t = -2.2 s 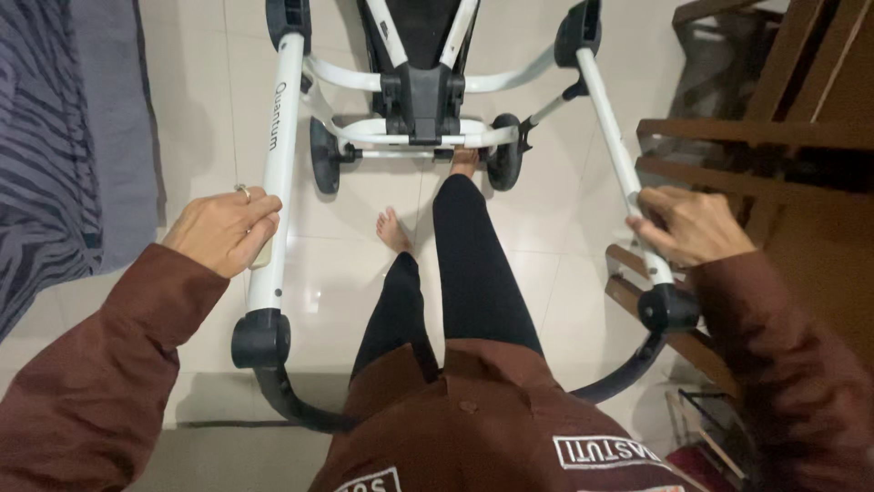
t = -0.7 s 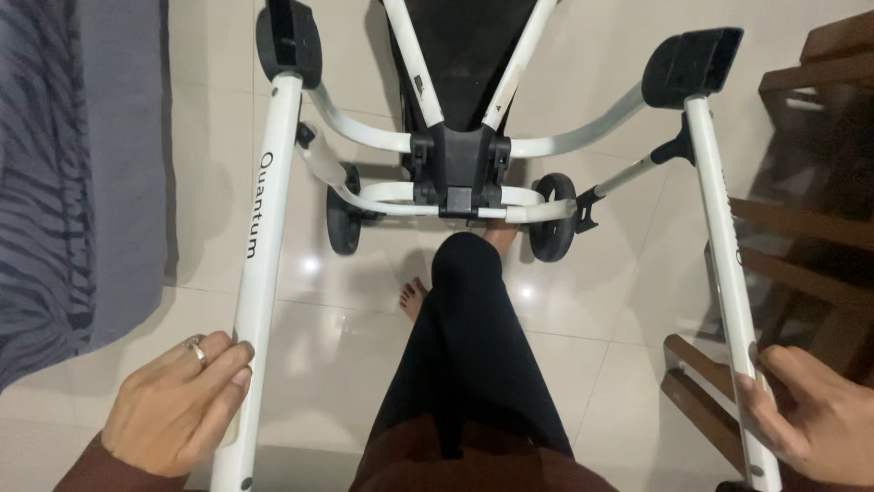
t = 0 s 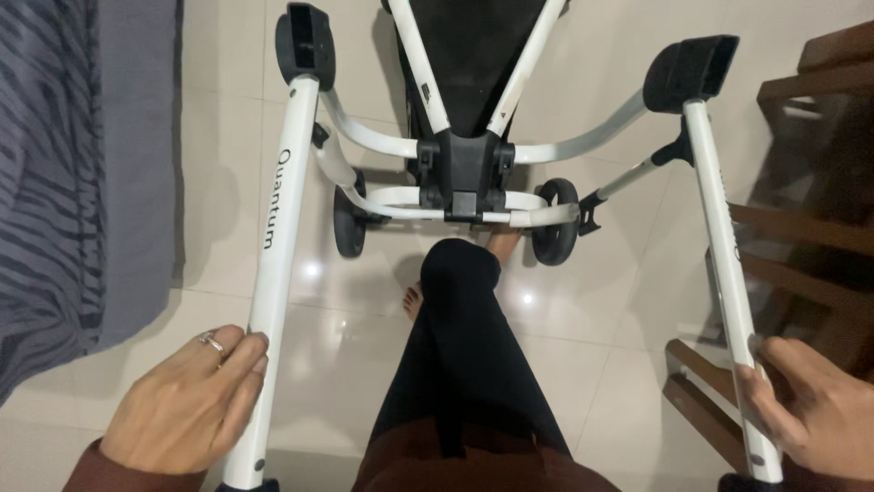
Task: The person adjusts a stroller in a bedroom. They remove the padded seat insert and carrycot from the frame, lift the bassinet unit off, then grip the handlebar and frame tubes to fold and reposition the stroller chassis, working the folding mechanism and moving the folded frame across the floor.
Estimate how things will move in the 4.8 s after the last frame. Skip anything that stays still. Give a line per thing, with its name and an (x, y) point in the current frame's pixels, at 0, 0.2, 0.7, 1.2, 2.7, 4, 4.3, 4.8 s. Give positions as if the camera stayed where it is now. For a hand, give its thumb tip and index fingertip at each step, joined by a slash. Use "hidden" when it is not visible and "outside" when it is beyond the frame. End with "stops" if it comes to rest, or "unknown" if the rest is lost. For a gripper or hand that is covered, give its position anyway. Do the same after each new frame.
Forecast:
white and black stroller frame: (464, 171) (465, 172) (463, 177) (468, 189) (464, 175) (459, 187) (463, 169) (464, 183)
left hand: (252, 380)/(258, 344) (257, 372)/(247, 345) (268, 377)/(248, 329) (287, 348)/(263, 316) (280, 359)/(255, 317) (315, 301)/(287, 273) (304, 298)/(279, 269) (306, 292)/(276, 269)
right hand: (733, 384)/(734, 357) (754, 380)/(778, 375) (733, 427)/(774, 351) (728, 382)/(767, 324) (724, 402)/(772, 369) (702, 335)/(747, 311) (705, 341)/(754, 318) (705, 335)/(749, 311)

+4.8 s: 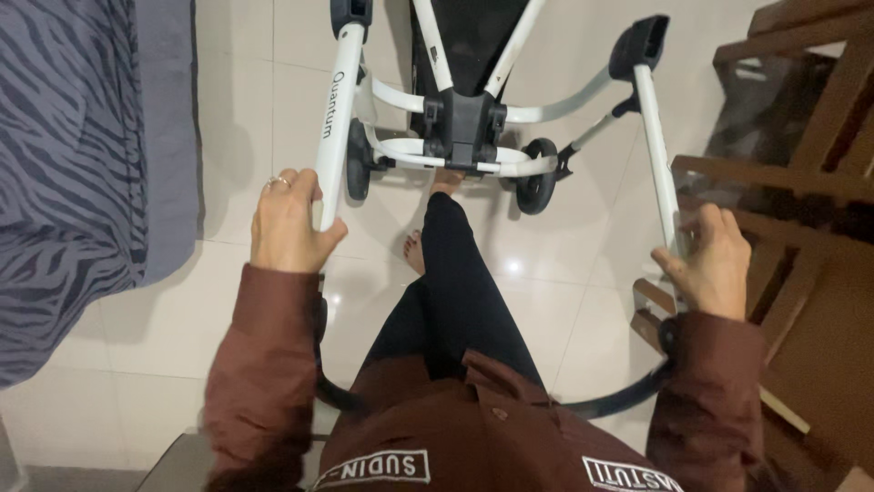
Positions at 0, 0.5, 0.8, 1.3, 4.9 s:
left hand: (336, 223)/(314, 201) (335, 193)/(324, 175) (331, 184)/(315, 183) (327, 177)/(303, 192) (308, 296)/(274, 241)
right hand: (656, 254)/(689, 232) (652, 233)/(678, 217) (671, 217)/(685, 221) (677, 204)/(687, 231) (738, 331)/(751, 322)

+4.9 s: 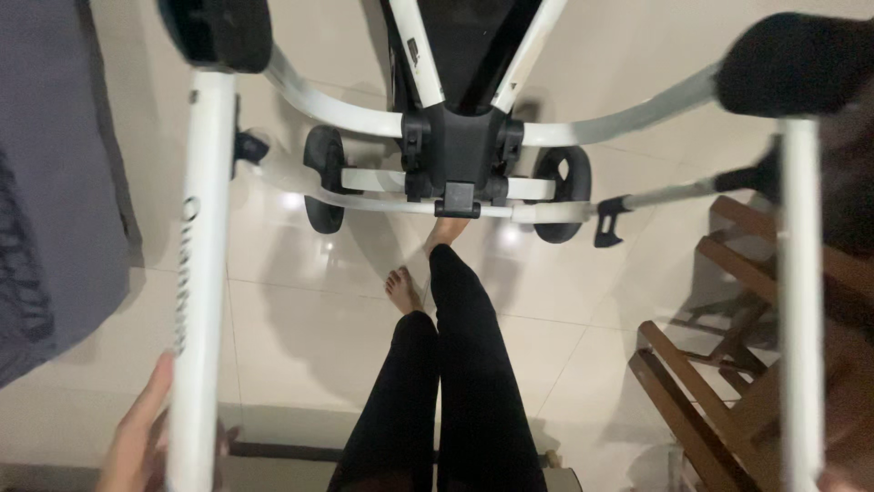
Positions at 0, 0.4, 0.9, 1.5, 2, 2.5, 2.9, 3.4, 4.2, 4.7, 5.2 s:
white and black stroller frame: (462, 157) (461, 210) (431, 246) (436, 224) (441, 236) (430, 176) (423, 179) (405, 155) (412, 169) (429, 128) (433, 129)
left hand: (217, 422)/(168, 338) (240, 416)/(189, 287) (264, 325)/(221, 218) (259, 333)/(222, 226) outside (264, 449)/(243, 446) (255, 434)/(238, 434) (257, 407)/(243, 408) (260, 345)/(243, 340) (259, 366)/(248, 371) (258, 360)/(247, 370)
right hand: (790, 466)/(810, 456) (781, 411)/(809, 413) (816, 366)/(847, 378) (834, 370)/(833, 358) outside (801, 436)/(791, 425) (830, 421)/(818, 405) (842, 383)/(821, 378) (838, 344)/(827, 328) (814, 359)/(818, 332) (813, 347)/(811, 327)

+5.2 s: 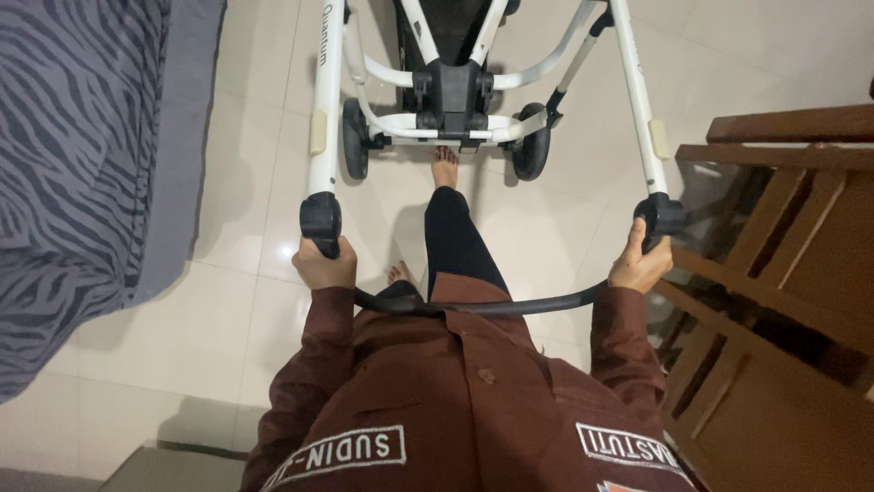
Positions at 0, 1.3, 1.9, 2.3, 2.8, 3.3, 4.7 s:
white and black stroller frame: (453, 98) (473, 65) (466, 68) (471, 66) (471, 68) stops
left hand: (339, 235)/(331, 240) (321, 192)/(302, 152) (320, 175)/(302, 161) (314, 180)/(298, 172) (309, 181)/(292, 173) (317, 167)/(297, 151) (322, 159)/(293, 146)
right hand: (642, 218)/(649, 220) (640, 202)/(665, 152) (659, 152)/(668, 168) (671, 153)/(670, 173) (663, 164)/(674, 178) (644, 172)/(676, 153) (643, 177)/(674, 162)

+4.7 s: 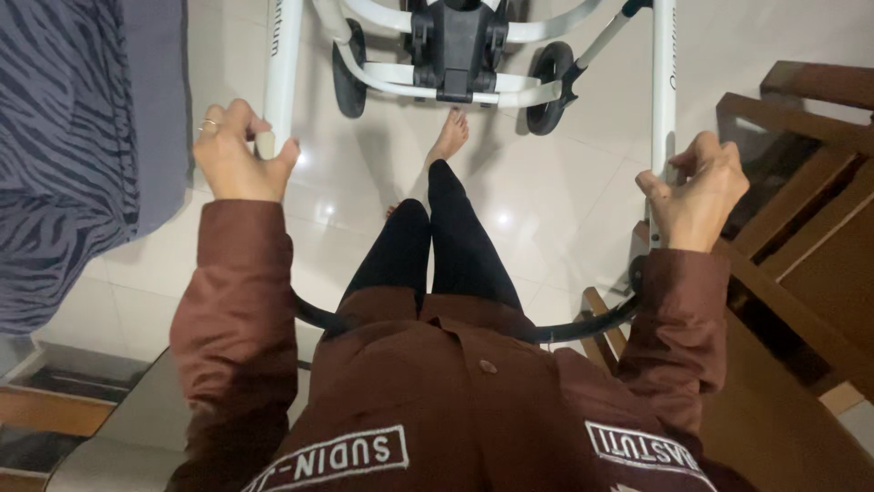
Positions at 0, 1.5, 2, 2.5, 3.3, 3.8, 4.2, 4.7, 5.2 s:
white and black stroller frame: (457, 52) (454, 25) (466, 6) outside outside outside outside outside outside
left hand: (295, 146)/(260, 138) (309, 73)/(269, 72) (317, 164)/(307, 169) (350, 102)/(328, 115) (354, 39)/(335, 62) (363, 38)/(342, 55) (370, 34)/(348, 49) (430, 112)/(410, 97) (442, 121)/(429, 110)
right hand: (647, 183)/(682, 175) (609, 105)/(660, 84) (606, 167)/(604, 185) (589, 112)/(595, 130) (567, 55)/(571, 68) (555, 60)/(561, 72) (552, 56)/(558, 67) (515, 59)/(521, 54) outside

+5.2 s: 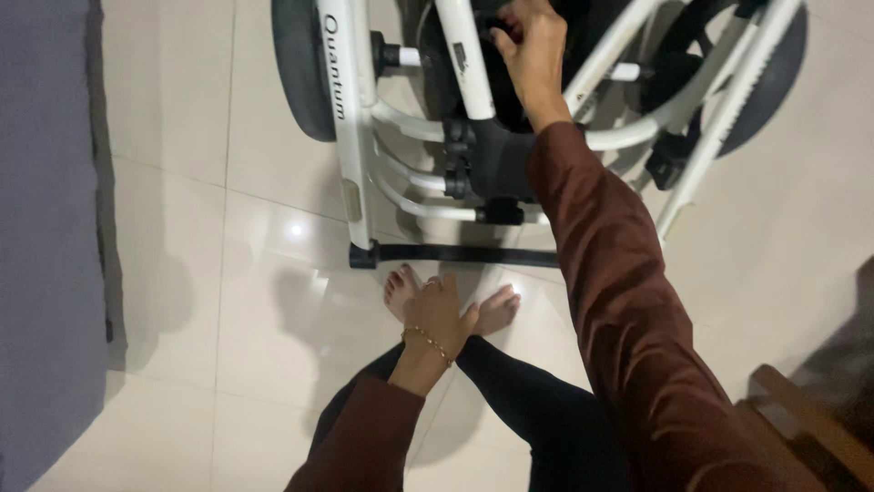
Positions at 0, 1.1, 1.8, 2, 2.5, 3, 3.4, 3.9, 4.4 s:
left hand: (479, 305)/(459, 282) (529, 384)/(520, 365) outside unknown
right hand: (486, 21)/outside (789, 293)/(769, 289) outside unknown

